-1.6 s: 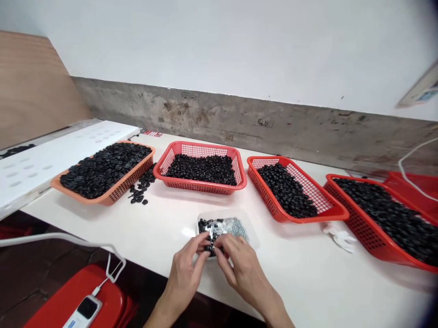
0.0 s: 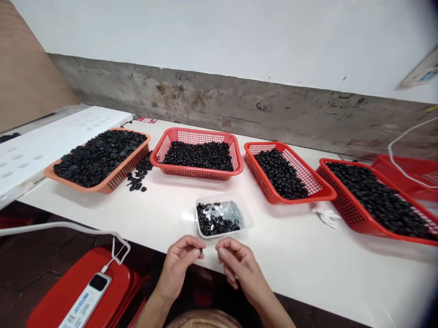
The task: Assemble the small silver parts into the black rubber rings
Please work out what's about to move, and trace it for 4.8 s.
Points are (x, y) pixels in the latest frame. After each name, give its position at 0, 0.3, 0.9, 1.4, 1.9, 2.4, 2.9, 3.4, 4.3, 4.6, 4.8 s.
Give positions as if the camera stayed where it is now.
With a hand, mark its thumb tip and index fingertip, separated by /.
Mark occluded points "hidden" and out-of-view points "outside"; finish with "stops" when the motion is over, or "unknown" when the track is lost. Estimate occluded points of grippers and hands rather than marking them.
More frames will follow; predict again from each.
black rubber ring: (201, 250) (191, 236) (192, 234) (207, 233) (212, 240) (215, 241) (216, 239) (216, 242) (220, 246) (223, 248) (223, 252)
left hand: (200, 249)/(200, 247) (192, 234)/(191, 233) (190, 233)/(193, 230) (206, 236)/(208, 233) (213, 241)/(216, 238) (215, 241)/(213, 229) (214, 238)/(213, 229) (216, 240)/(221, 237) (221, 246)/(224, 250) (225, 249)/(229, 254) (227, 250)/(231, 257)
right hand: (220, 246)/(217, 249) (227, 211)/(219, 211) (219, 212)/(216, 217) (210, 230)/(210, 231) (216, 238)/(208, 237) (222, 238)/(214, 237) (219, 243)/(214, 229) (221, 243)/(215, 233) (219, 247)/(217, 236) (222, 253)/(217, 240) (223, 256)/(215, 242)

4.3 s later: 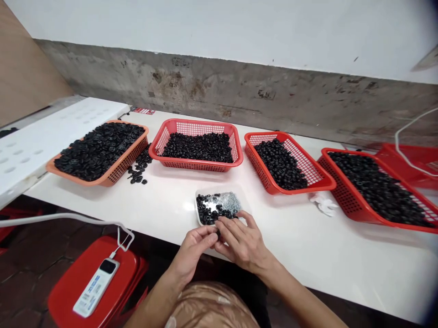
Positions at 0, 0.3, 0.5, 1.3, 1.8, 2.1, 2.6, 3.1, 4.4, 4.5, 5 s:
black rubber ring: hidden hidden hidden hidden hidden hidden (205, 218) (205, 225) (209, 213) (211, 211) (216, 206)
left hand: (219, 235)/(222, 238) (223, 237)/(226, 242) (224, 238)/(228, 244) (209, 223)/(211, 223) (205, 230)/(207, 230) (204, 228)/(207, 220) (206, 221)/(205, 215) (206, 227)/(200, 223) (212, 215)/(213, 211) (215, 211)/(216, 207) (213, 207)/(218, 206)
right hand: (217, 236)/(215, 226) (220, 241)/(215, 229) (221, 244)/(213, 231) (265, 188)/(266, 177) (218, 216)/(211, 217) (214, 214)/(212, 215) (211, 207)/(212, 219) (220, 208)/(215, 209) (221, 206)/(216, 207) (221, 207)/(215, 207) (219, 204)/(219, 216)

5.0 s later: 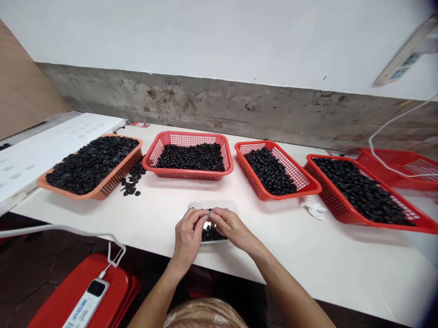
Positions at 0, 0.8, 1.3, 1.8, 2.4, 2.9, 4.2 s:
black rubber ring: (207, 215) hidden hidden hidden (204, 218) (200, 219) (208, 225)
left hand: (205, 215)/(210, 215) (205, 212)/(206, 226) (202, 210)/(201, 228) (205, 216)/(211, 215) (208, 216)/(202, 207) (200, 218)/(199, 216) (208, 221)/(210, 220)
right hand: (210, 213)/(211, 225) (217, 214)/(212, 211) (217, 212)/(212, 212) (221, 214)/(214, 213) (214, 227)/(202, 214) (217, 220)/(216, 224) (210, 222)/(201, 216)

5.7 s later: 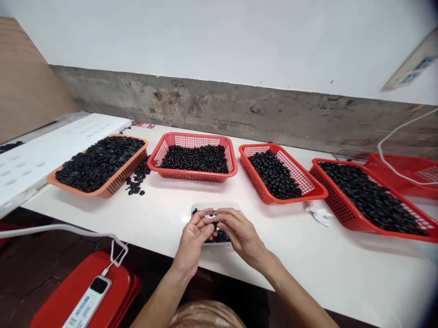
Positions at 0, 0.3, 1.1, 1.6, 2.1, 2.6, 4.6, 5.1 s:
black rubber ring: (215, 225) (214, 225) (218, 227) (220, 231) (222, 231) (249, 210) (241, 207) (268, 213)
left hand: (216, 223)/(213, 210) (215, 222)/(212, 213) (220, 227)/(224, 230) (221, 229)/(224, 239) (225, 230)/(229, 237) (216, 227)/(217, 223) (171, 223)/(173, 222) (172, 224)/(174, 220)
right hand: (222, 223)/(212, 220) (218, 229)/(212, 217) (216, 232)/(212, 218) (219, 233)/(213, 223) (221, 237)/(214, 224) (245, 212)/(243, 201) (242, 209)/(242, 205) (268, 214)/(267, 211)

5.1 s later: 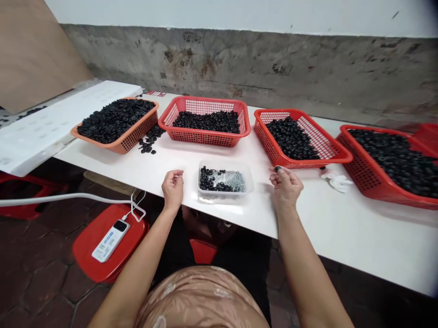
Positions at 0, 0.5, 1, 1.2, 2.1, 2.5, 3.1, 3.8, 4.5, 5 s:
black rubber ring: (277, 169) (273, 169) (271, 169) (271, 170) (272, 170) (269, 171) (266, 172) (259, 169) (230, 147) (215, 144)
left hand: (180, 177)/(182, 174) (180, 174)/(181, 172) (183, 175)/(184, 174) (183, 175)/(184, 174) (185, 177)/(186, 176) (183, 177)/(185, 176) (183, 177)/(185, 177) (181, 174)/(182, 174) (229, 145)/(231, 146) (219, 146)/(218, 143)
right hand: (278, 169)/(277, 168) (275, 170)/(273, 169) (273, 170)/(271, 169) (273, 170)/(271, 169) (274, 170)/(273, 171) (271, 172)/(270, 173) (267, 172)/(266, 171) (259, 171)/(258, 169) (230, 150)/(225, 142) (228, 163)/(225, 165)

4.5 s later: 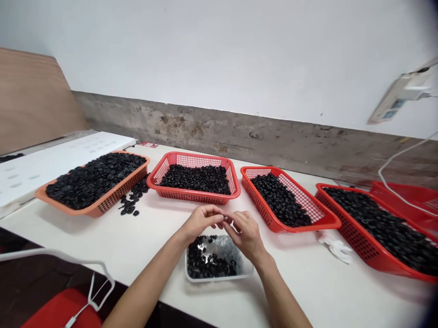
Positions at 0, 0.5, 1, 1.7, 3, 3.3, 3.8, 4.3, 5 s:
black rubber ring: (225, 218) (209, 212) (210, 213) (208, 211) (216, 221) (214, 220) (217, 222) stops
small silver part: hidden hidden hidden (213, 237) (222, 223) stops
left hand: (225, 217)/(226, 216) (213, 217)/(212, 210) (214, 218)/(214, 212) (211, 213)/(211, 212) (219, 223)/(221, 225) (219, 224)/(222, 221) (220, 223)/(217, 228) (218, 222)/(213, 231) (219, 222)/(218, 224)
right hand: (225, 221)/(220, 212) (223, 232)/(220, 234) (226, 245)/(223, 253) (219, 240)/(214, 243) (222, 223)/(222, 232) (224, 222)/(223, 232) (225, 222)/(222, 230) (225, 228)/(219, 225) (226, 222)/(221, 229)

